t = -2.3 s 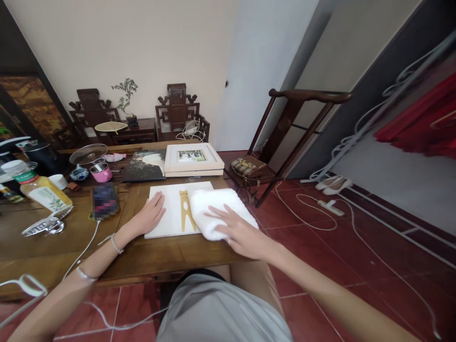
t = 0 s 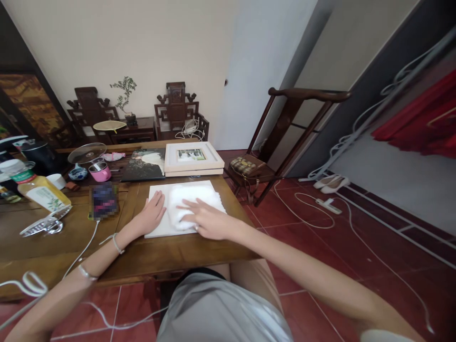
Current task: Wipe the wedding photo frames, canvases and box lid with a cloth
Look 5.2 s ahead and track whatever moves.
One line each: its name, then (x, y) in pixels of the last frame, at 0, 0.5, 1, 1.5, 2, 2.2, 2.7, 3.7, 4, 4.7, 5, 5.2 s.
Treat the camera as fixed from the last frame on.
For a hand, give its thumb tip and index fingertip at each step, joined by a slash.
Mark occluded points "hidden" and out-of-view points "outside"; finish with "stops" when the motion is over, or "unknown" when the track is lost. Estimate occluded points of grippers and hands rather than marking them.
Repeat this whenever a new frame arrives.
white fluffy cloth: (192, 204) (190, 193) (189, 206) (186, 188) (188, 206) (192, 188) (176, 209) (169, 183) (199, 184) (222, 210) (218, 200) (211, 183)
left hand: (166, 208)/(166, 196) (166, 208)/(167, 196) (165, 208)/(166, 196) (165, 208)/(166, 195) (165, 209)/(166, 197) (166, 209)/(165, 197) (155, 192)/(155, 185) (167, 209)/(169, 197) stops
right hand: (198, 225)/(179, 223) (187, 214)/(175, 209) (188, 229)/(175, 224) (182, 203)/(173, 201) (192, 223)/(180, 224) (186, 203)/(176, 199) (180, 228)/(168, 232) (165, 187)/(158, 188) (191, 185)/(182, 184) (231, 228)/(220, 233) (225, 216)/(212, 214) (214, 194)/(203, 193)

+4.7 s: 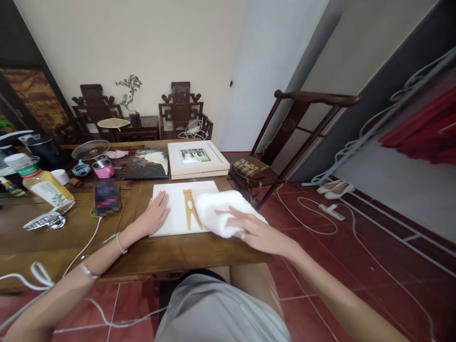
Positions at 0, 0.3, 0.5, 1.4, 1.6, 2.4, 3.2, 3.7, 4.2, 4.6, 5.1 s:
white fluffy cloth: (226, 211) (221, 201) (215, 183) (220, 202) (212, 184) (229, 221) (219, 199) (215, 202) (210, 196) (211, 220) (198, 187)
right hand: (235, 230)/(223, 234) (228, 217)/(215, 215) (217, 195)/(206, 193) (225, 220)/(210, 218) (214, 196)/(201, 195) (243, 246)/(229, 250) (226, 218)/(215, 219) (213, 219)/(200, 215) (205, 216)/(194, 213) (208, 248)/(195, 243) (191, 204)/(182, 200)

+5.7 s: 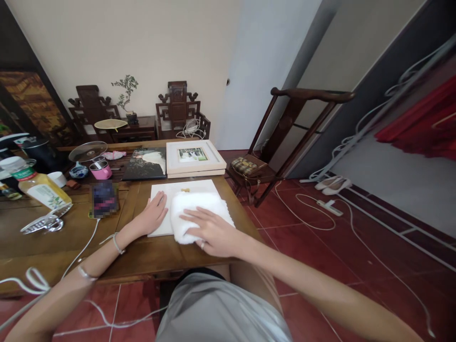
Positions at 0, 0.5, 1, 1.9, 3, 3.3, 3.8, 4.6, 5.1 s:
white fluffy cloth: (199, 215) (191, 187) (199, 218) (180, 220) (180, 182) (208, 182) (221, 197) (211, 182) (227, 217)
left hand: (167, 209)/(167, 197) (167, 209)/(168, 197) (167, 209)/(167, 198) (154, 190)/(158, 185) (167, 207)/(168, 196) stops
right hand: (199, 242)/(185, 236) (184, 205)/(175, 201) (202, 249)/(184, 244) (191, 237)/(174, 248) (176, 189)/(163, 190) (208, 190)/(193, 189) (228, 214)/(208, 212) (216, 196)/(200, 194) (242, 241)/(214, 238)

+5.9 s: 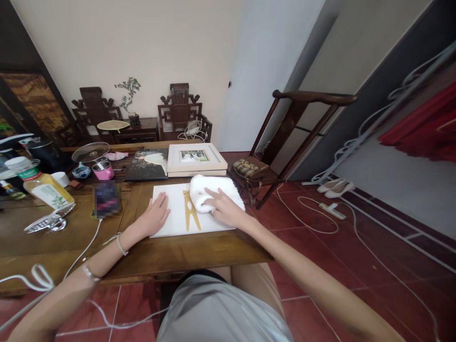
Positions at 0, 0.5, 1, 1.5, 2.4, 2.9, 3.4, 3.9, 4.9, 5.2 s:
white fluffy cloth: (214, 194) (221, 215) (204, 186) (204, 222) (203, 222) (194, 191) (199, 214) (193, 194) (187, 213) (190, 189)
right hand: (217, 212)/(200, 207) (227, 241)/(203, 233) (200, 201)/(188, 195) (212, 250)/(191, 246) (207, 248)/(187, 244) (190, 207)/(178, 204) (195, 238)/(181, 234) (188, 213)/(176, 207) (213, 222)/(198, 235) (208, 199)/(193, 203)

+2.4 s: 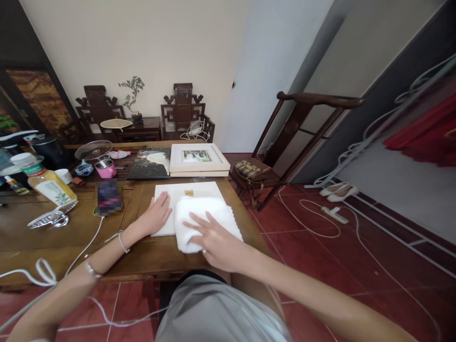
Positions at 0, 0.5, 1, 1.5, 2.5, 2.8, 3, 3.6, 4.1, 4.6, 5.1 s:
white fluffy cloth: (205, 222) (196, 191) (201, 214) (195, 194) (189, 212) (192, 189) (183, 185) (204, 184) (226, 199) (225, 202) (222, 199)
right hand: (208, 248)/(188, 243) (192, 207)/(180, 204) (197, 238)/(182, 233) (190, 213)/(178, 207) (215, 222)/(200, 235) (210, 199)/(195, 203) (187, 194)/(172, 196) (204, 189)/(192, 189) (235, 218)/(216, 215) (232, 221)/(213, 216) (228, 220)/(210, 216)

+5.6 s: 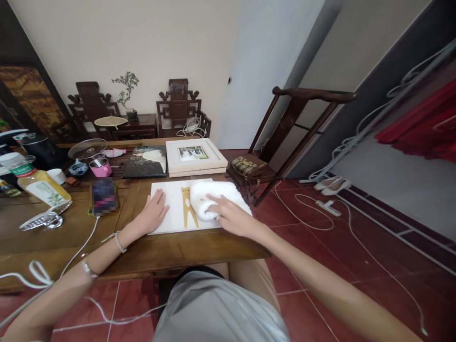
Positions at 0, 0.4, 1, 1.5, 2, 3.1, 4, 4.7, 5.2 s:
white fluffy cloth: (217, 199) (210, 191) (211, 197) (199, 198) (197, 206) (194, 200) (183, 219) (171, 184) (206, 181)
left hand: (168, 206)/(167, 194) (168, 206)/(167, 194) (168, 206)/(167, 194) (166, 205)/(167, 194) (165, 206)/(167, 195) (165, 206)/(166, 195) (161, 193)/(165, 191) (166, 204)/(170, 198) (166, 206)/(168, 198)
right hand: (222, 218)/(202, 214) (208, 211)/(195, 205) (209, 215)/(193, 210) (198, 222)/(182, 218) (199, 227)/(182, 224) (195, 218)/(181, 217) (197, 235)/(182, 242) (166, 187)/(156, 191) (205, 184)/(193, 184)

